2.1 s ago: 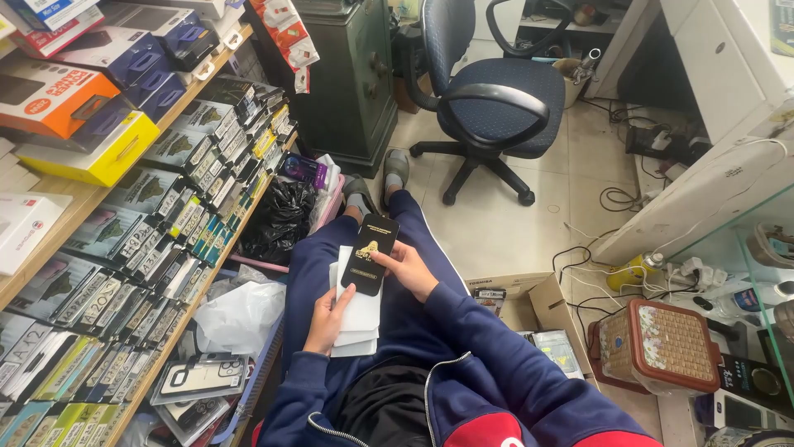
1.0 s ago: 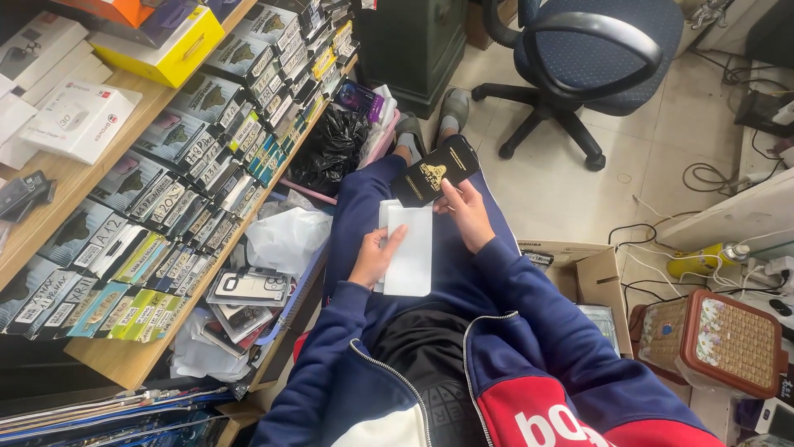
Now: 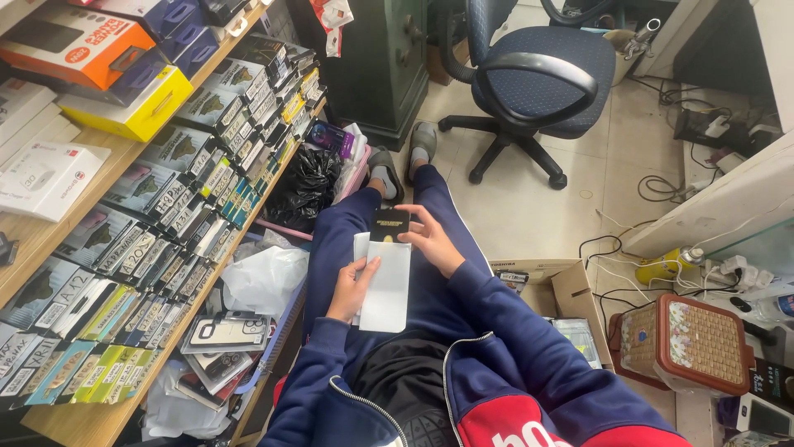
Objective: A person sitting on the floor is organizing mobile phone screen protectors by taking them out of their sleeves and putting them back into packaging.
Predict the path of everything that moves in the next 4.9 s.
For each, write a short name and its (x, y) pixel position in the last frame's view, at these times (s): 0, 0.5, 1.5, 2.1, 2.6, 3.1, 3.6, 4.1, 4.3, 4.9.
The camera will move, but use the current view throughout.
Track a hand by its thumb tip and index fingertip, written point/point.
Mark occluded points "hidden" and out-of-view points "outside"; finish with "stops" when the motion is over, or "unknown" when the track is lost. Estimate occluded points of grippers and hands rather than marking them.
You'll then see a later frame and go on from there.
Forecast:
white paper sleeve: (386, 287) (379, 283) (530, 290) hidden hidden hidden hidden hidden hidden hidden
white paper sleeve: hidden hidden (371, 272) (375, 271) (375, 272) (376, 273) (380, 272) (389, 258) (386, 260) (384, 270)
stack of white paper sleeves: (365, 273) (362, 268) (376, 283) stops
left hand: (382, 257)/(388, 264) (372, 251)/(379, 265) (363, 258)/(384, 258) (364, 257)/(385, 258) (364, 258)/(385, 259) (367, 268)/(383, 256) (381, 264)/(384, 250) (373, 256)/(365, 237) (379, 254)/(386, 254) (390, 261)/(389, 270)
right hand: (398, 236)/(395, 204) (391, 253)/(384, 240) (546, 271)/(547, 270) (521, 311)/(524, 310) (523, 316)/(522, 313) (519, 256)/(519, 252) (395, 233)/(395, 217) (401, 230)/(400, 214) (402, 226)/(398, 219) (402, 222)/(401, 240)

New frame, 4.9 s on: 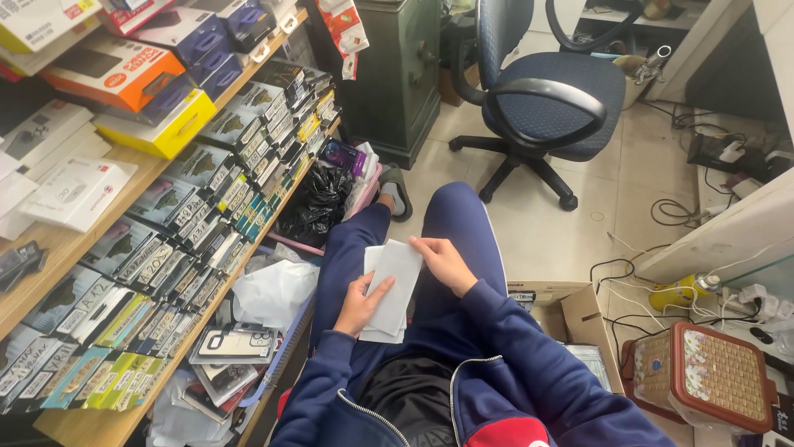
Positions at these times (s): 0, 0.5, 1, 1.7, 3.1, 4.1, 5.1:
black screen protector with gold logo: hidden (420, 238) (441, 215) (408, 247) (408, 247) (400, 239) (391, 235)
white paper sleeve: (392, 286) (399, 290) (390, 283) (387, 298) (388, 298) (383, 298) (378, 295)
left hand: (398, 276)/(396, 285) (403, 280)/(398, 290) (390, 271)/(392, 280) (390, 270)/(391, 290) (391, 270)/(392, 289) (381, 265)/(386, 282) (374, 265)/(382, 278)
right hand: (411, 239)/(409, 256) (431, 222)/(421, 233) (467, 205)/(455, 211) (417, 236)/(416, 205) (417, 234)/(420, 201) (393, 274)/(375, 264) (395, 277)/(382, 273)

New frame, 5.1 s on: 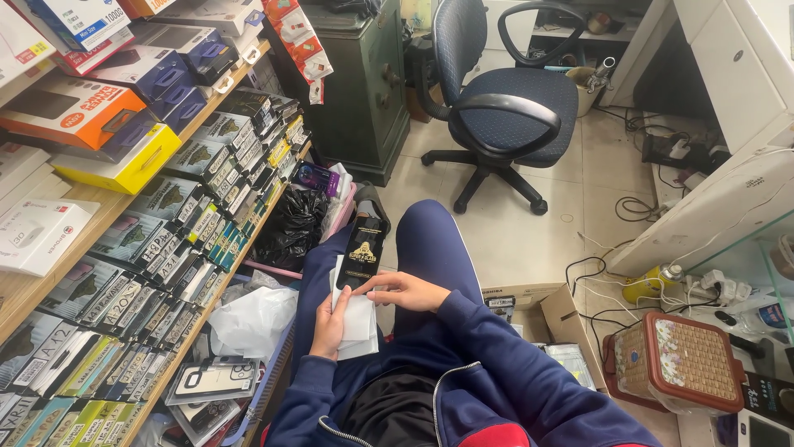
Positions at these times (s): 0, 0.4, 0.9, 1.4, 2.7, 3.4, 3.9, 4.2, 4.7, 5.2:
black screen protector with gold logo: (363, 253) (378, 261) (376, 258) (379, 262) (358, 252) (378, 263) stops
right hand: (369, 294)/(357, 291) (390, 248)/(388, 221) (367, 289)/(350, 285) (376, 264)/(367, 237) (367, 295)/(356, 296) (377, 266)/(367, 239) (379, 262)/(367, 244) (384, 254)/(381, 226) (390, 250)/(384, 225) (381, 251)/(382, 244)

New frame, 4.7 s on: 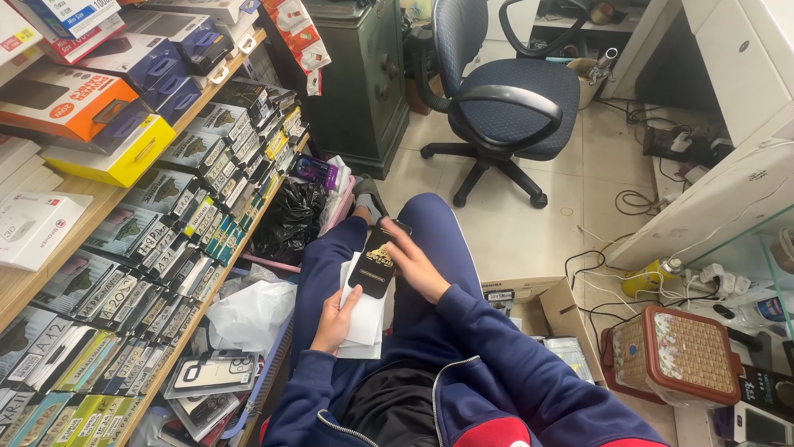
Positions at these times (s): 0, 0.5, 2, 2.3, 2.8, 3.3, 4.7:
white paper sleeve: (362, 315) (363, 313) (364, 318) (365, 316) (359, 313) (365, 311) (508, 330)
stack of white paper sleeves: (360, 332) (357, 329) (347, 294) (345, 292) (346, 290) (349, 288) (366, 317)
left hand: (361, 282)/(366, 300) (360, 284)/(364, 300) (360, 287)/(372, 290) (358, 285)/(371, 289) (348, 278)/(361, 292) (343, 278)/(359, 290) (358, 289)/(367, 289)
right hand: (390, 244)/(383, 219) (380, 246)/(382, 239) (385, 248)/(397, 213) (373, 264)/(378, 229) (368, 276)/(367, 269) (375, 275)/(371, 265) (516, 345)/(512, 339)

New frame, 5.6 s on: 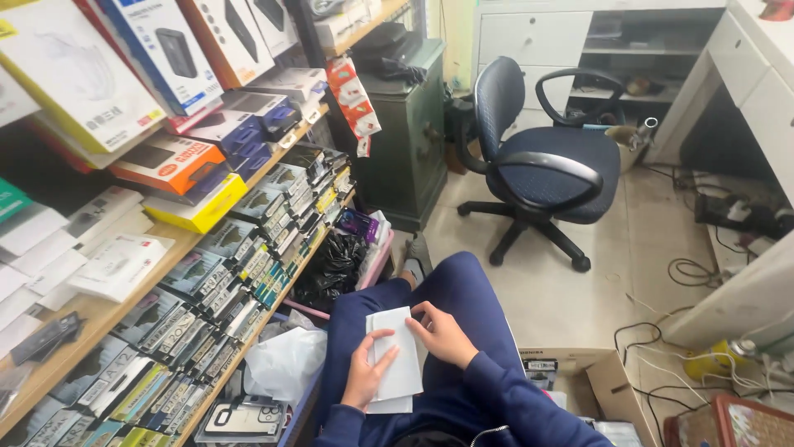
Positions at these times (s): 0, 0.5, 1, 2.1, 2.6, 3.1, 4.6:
black screen protector with gold logo: hidden hidden hidden (427, 297) (444, 288) (423, 312) (415, 312)
white paper sleeve: (396, 353) (408, 342) (412, 339) (408, 349) (406, 345) (390, 330) (384, 328)
left hand: (396, 348)/(394, 335) (393, 343)/(387, 322) (403, 341)/(401, 336) (408, 346)/(408, 355) (401, 342)/(402, 350) (397, 342)/(398, 359) (394, 336)/(394, 355)
right hand: (408, 320)/(412, 318) (416, 317)/(417, 303) (421, 309)/(419, 294) (431, 297)/(426, 304) (450, 276)/(440, 281) (428, 295)/(427, 302) (413, 316)/(400, 303)

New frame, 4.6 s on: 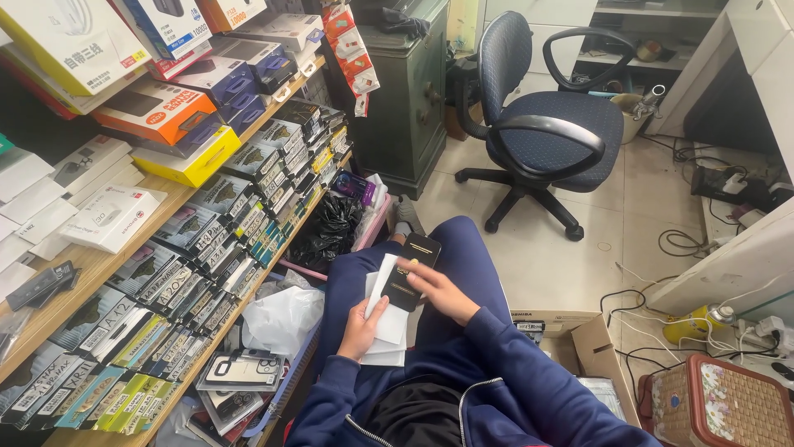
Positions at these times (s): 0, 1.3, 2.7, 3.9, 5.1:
black screen protector with gold logo: (411, 272) (396, 265) (419, 277) (411, 269) (407, 270)
right hand: (409, 274)/(397, 262) (396, 302)/(381, 301) (426, 256)/(431, 229) (403, 289)/(384, 282) (418, 268)/(411, 245)

